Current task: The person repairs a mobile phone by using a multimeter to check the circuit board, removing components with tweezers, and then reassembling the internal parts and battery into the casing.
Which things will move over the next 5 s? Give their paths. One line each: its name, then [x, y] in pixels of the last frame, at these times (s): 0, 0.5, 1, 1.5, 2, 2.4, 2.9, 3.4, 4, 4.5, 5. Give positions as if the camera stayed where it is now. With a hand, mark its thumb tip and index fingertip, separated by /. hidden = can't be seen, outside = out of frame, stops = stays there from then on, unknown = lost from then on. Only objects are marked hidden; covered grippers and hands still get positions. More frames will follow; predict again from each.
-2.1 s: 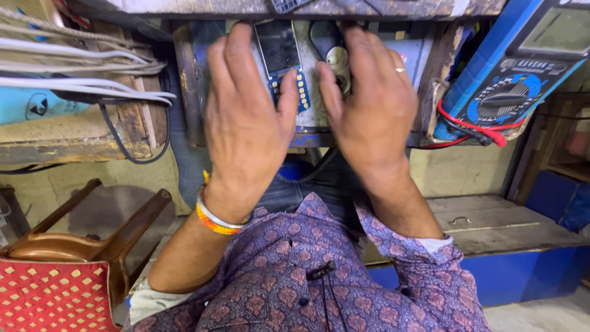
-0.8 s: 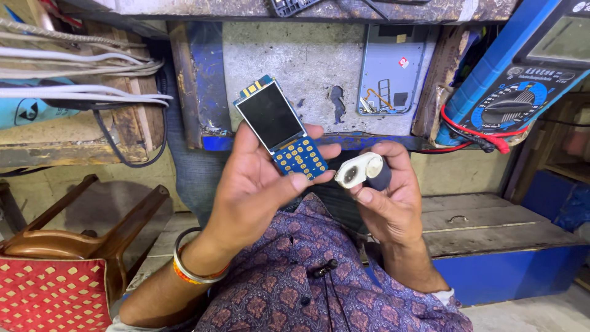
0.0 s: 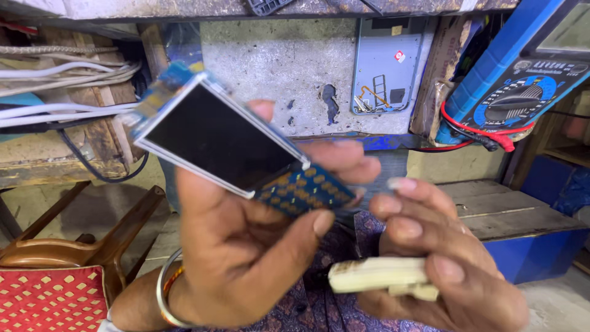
blue phone circuit board with screen: [242, 148] [202, 170] [185, 223] [188, 188] [184, 225] [199, 168] [238, 129] [233, 128] [230, 133] [228, 140] [222, 129]
white and dark folding magnifier loupe: [387, 277] hidden hidden hidden [402, 305] [395, 308] [394, 289] [395, 284] [402, 284] [397, 279] [371, 242]
left hand: [316, 214]/[256, 109] [323, 220]/[234, 127] [328, 213]/[268, 141] [320, 206]/[245, 132] [324, 212]/[262, 149] [326, 209]/[260, 131] [324, 205]/[260, 90] [319, 197]/[240, 85] [311, 199]/[222, 104] [310, 197]/[251, 107] [291, 194]/[251, 119]
right hand: [362, 302]/[442, 265] [433, 299]/[430, 273] [428, 272]/[405, 238] [431, 266]/[414, 244] [433, 250]/[399, 236] [446, 252]/[427, 223] [466, 289]/[428, 247] [474, 270]/[430, 249] [454, 238]/[394, 209] [430, 228]/[380, 193] [381, 234]/[423, 166]

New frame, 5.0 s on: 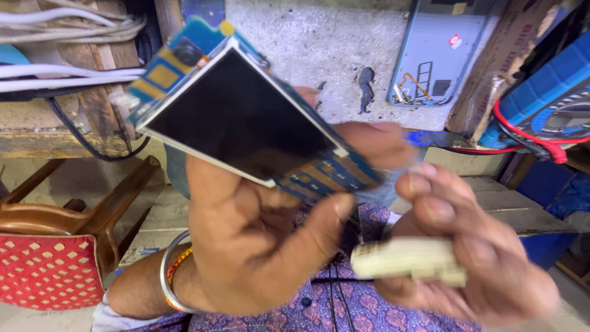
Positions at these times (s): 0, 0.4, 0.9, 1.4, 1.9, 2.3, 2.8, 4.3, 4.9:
blue phone circuit board with screen: [254, 124] [248, 153] [252, 167] [264, 175] [250, 169] [250, 171] [249, 172] [268, 173] [296, 176]
white and dark folding magnifier loupe: [410, 260] [377, 126] [367, 11] [339, 67] stops
black LYF phone battery: hidden hidden hidden hidden hidden hidden hidden [390, 176] [319, 232]
left hand: [333, 209]/[289, 114] [293, 183]/[270, 141] [289, 179]/[248, 133] [266, 211]/[279, 134] [229, 201]/[274, 120] [221, 205]/[275, 122] [225, 206]/[274, 123] [229, 202]/[298, 129] [270, 202]/[319, 153]
right hand: [426, 256]/[489, 183] [378, 152]/[417, 124] [425, 100]/[486, 61] unknown

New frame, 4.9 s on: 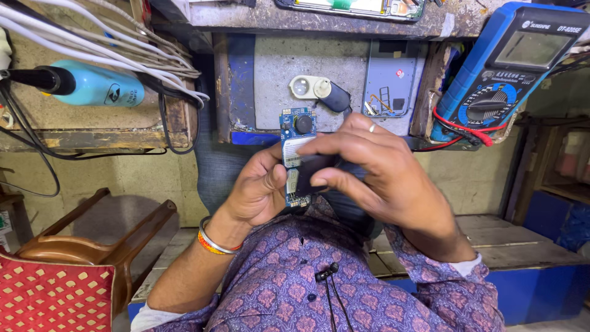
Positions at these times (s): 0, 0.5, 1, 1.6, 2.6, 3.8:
blue phone circuit board with screen: [298, 155] [299, 150] [301, 151] [278, 126] [310, 136] [303, 149]
black LYF phone battery: [313, 173] [302, 157] [302, 158] [284, 123] hidden hidden
left hand: [280, 168]/[313, 143] [275, 162]/[316, 140] [274, 162]/[317, 138] [295, 143]/[282, 109] [327, 180]/[304, 106] [293, 182]/[291, 122]
right hand: [315, 184]/[310, 151] [310, 192]/[306, 126] [310, 193]/[307, 127] [293, 169]/[306, 138] [325, 156]/[324, 154] [322, 166]/[309, 157]

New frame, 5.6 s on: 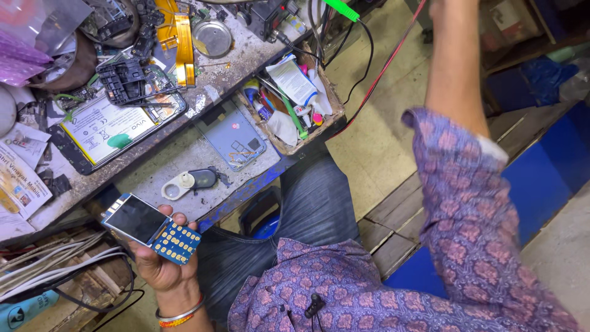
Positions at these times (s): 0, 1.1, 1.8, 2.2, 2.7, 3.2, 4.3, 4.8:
blue phone circuit board with screen: [152, 229] [147, 229] [147, 232] [146, 235] [144, 237] [141, 241] stops
metal tweezers: hidden [256, 88] [326, 118] [317, 128] [220, 238] [219, 238] [213, 241] [212, 242]
left hand: [140, 253]/[142, 216] [138, 257]/[130, 219] [135, 258]/[120, 214] [137, 260]/[127, 218] [133, 264]/[124, 223] [131, 268]/[120, 222] [134, 267]/[125, 228] [133, 268]/[121, 225]
right hand: outside [268, 97]/[260, 78] [294, 100]/[297, 94] [296, 126]/[300, 109] [207, 240]/[204, 233] [206, 240]/[205, 234] [201, 244]/[200, 237] [199, 246]/[199, 240]

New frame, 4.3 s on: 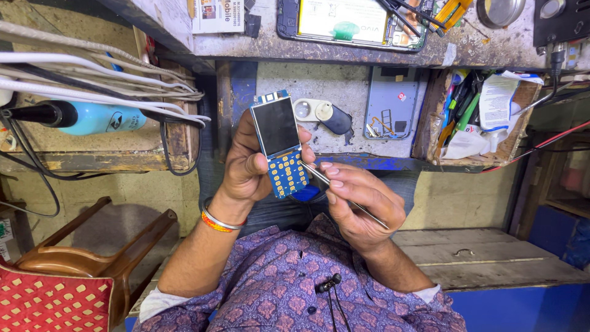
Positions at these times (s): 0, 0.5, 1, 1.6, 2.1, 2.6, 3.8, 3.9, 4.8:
metal tweezers: [344, 196] [342, 196] [342, 196] [341, 195] [342, 195] [342, 195] [341, 197] [341, 197] [337, 208]
left hand: [261, 162]/[272, 118] [259, 163]/[271, 113] [259, 163]/[271, 117] [259, 162]/[271, 118] [260, 163]/[273, 120] [261, 163]/[273, 118] [261, 162]/[275, 112] [263, 162]/[275, 111] [259, 178]/[271, 124]
right hand: [326, 188]/[336, 182] [324, 188]/[333, 184] [324, 188]/[333, 185] [324, 188]/[332, 184] [326, 186]/[333, 184] [325, 185]/[332, 184] [324, 191]/[332, 185] [324, 191]/[332, 185] [321, 197]/[329, 195]

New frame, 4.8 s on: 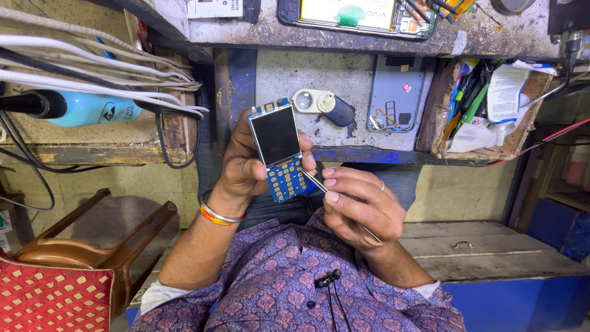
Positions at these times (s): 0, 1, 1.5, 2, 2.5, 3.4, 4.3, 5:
blue phone circuit board with screen: [279, 149] [281, 150] [281, 150] [282, 149] [298, 136] [367, 136] [397, 153] [361, 126]
black LYF phone battery: hidden hidden hidden hidden hidden [288, 97] [283, 76] [283, 76]
metal tweezers: [339, 204] [340, 204] [341, 203] [347, 208] [486, 123] stops
left hand: [258, 173]/[271, 116] [263, 171]/[276, 120] [263, 171]/[276, 116] [261, 171]/[274, 114] [287, 158]/[286, 108] [302, 117]/[289, 75] unknown
right hand: [323, 192]/[332, 191] [324, 191]/[332, 189] [325, 191]/[332, 189] [332, 195]/[341, 192] [473, 137]/[507, 119] [360, 179]/[393, 147] [388, 195]/[421, 164] [347, 166]/[401, 140]

